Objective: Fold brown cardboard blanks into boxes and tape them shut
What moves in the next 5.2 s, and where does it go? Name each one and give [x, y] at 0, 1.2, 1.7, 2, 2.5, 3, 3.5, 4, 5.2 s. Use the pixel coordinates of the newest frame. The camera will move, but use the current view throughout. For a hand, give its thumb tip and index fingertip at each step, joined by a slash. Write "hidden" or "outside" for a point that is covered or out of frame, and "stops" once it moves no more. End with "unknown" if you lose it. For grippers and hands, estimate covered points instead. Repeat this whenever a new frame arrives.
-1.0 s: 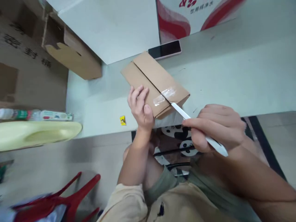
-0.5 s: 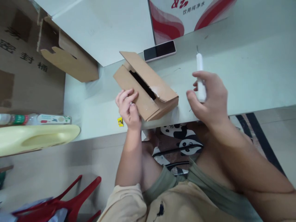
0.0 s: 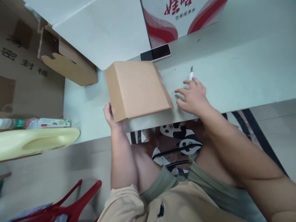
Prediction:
small brown cardboard box: hidden [160, 84] [153, 100] [159, 95] [168, 89] [161, 89] [262, 59] outside hidden
white utility knife: [191, 77] hidden [193, 88] stops
right hand: [176, 99]/[175, 93] [201, 77]/[200, 90] [205, 73]/[200, 84] [189, 75]/[182, 77] [189, 85]/[190, 84] unknown

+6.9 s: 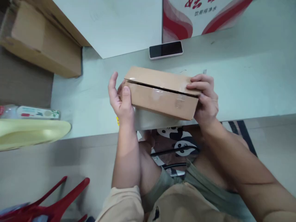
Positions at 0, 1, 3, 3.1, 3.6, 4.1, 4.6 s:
white utility knife: [202, 92] [202, 92] hidden [195, 118] [205, 126] [192, 123] [194, 120]
small brown cardboard box: [161, 94] [128, 63] [161, 80] [160, 80] [160, 79] stops
left hand: [126, 88]/[118, 73] [119, 89]/[127, 87] [160, 93]/[159, 90] [160, 92]/[160, 90] [165, 104]/[163, 91] [163, 105]/[161, 87] [163, 106]/[164, 88]
right hand: [202, 90]/[185, 84] [169, 116]/[164, 89] unknown

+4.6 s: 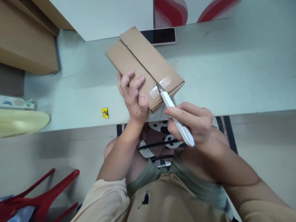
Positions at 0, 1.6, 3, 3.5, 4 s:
white utility knife: [175, 115] [194, 76] hidden hidden [188, 80]
small brown cardboard box: [144, 69] [143, 68] [150, 66] [159, 77] [142, 81]
left hand: [143, 99]/[147, 81] [134, 96]/[138, 81] [113, 85]/[119, 85] unknown
right hand: [173, 116]/[162, 114] [174, 92]/[186, 74] [171, 92]/[182, 78] [208, 81]/[200, 92] [205, 76]/[196, 88]

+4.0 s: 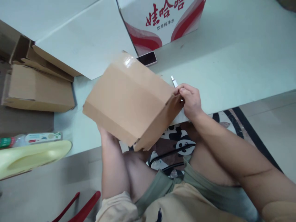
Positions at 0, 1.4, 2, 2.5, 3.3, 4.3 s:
small brown cardboard box: [132, 102] [134, 101] [211, 101] outside outside hidden
left hand: [103, 108]/[110, 107] [100, 108]/[107, 102] [125, 104]/[139, 111] [154, 195]/[144, 207] [141, 186]/[133, 196] unknown
right hand: [178, 86]/[177, 96] [163, 97]/[164, 98] [282, 147]/[259, 135] outside outside [185, 87]/[187, 83]

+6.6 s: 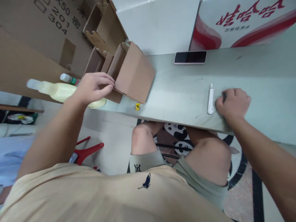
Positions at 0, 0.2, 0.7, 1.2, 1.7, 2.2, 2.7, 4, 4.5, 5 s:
small brown cardboard box: [133, 73] [136, 74] [151, 71] [169, 85] [172, 96] [180, 100] [185, 101] [189, 99] [164, 70] [185, 82]
left hand: [114, 87]/[115, 90] [119, 86]/[119, 84] [136, 88]/[141, 81] [138, 95]/[153, 86] [142, 101]/[153, 95] [154, 98]/[159, 100] [164, 94]/[169, 98] [179, 117]/[186, 91] [151, 89]/[158, 80] [172, 98]/[176, 98]
right hand: [219, 97]/[222, 94] [219, 97]/[223, 93] [219, 96]/[224, 92] [221, 97]/[223, 92] [222, 97]/[223, 93] [228, 91]/[227, 80] [222, 111]/[210, 112] [217, 94]/[213, 85] [196, 97]/[195, 88] [209, 98]/[200, 89]

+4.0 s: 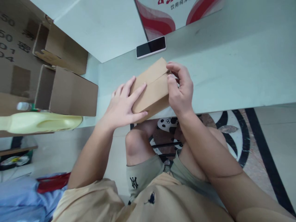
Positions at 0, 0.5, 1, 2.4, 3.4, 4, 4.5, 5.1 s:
white utility knife: [182, 84] [182, 84] hidden [174, 81] [198, 66] [130, 83] [126, 84] [122, 85]
small brown cardboard box: [149, 91] [112, 68] [141, 74] [138, 88] [135, 91] [133, 93] stops
left hand: [147, 114]/[145, 84] [101, 93]/[109, 81] [139, 96]/[145, 94] [128, 99]/[136, 86] [132, 106]/[141, 92] [138, 106]/[142, 91] [133, 100]/[137, 86] [124, 98]/[127, 82]
right hand: [170, 76]/[164, 68] [153, 86]/[150, 78] [163, 83]/[153, 77] [174, 89]/[175, 71] [199, 68]/[186, 58] [121, 78]/[124, 71] [121, 89]/[121, 77] [118, 87]/[119, 80]

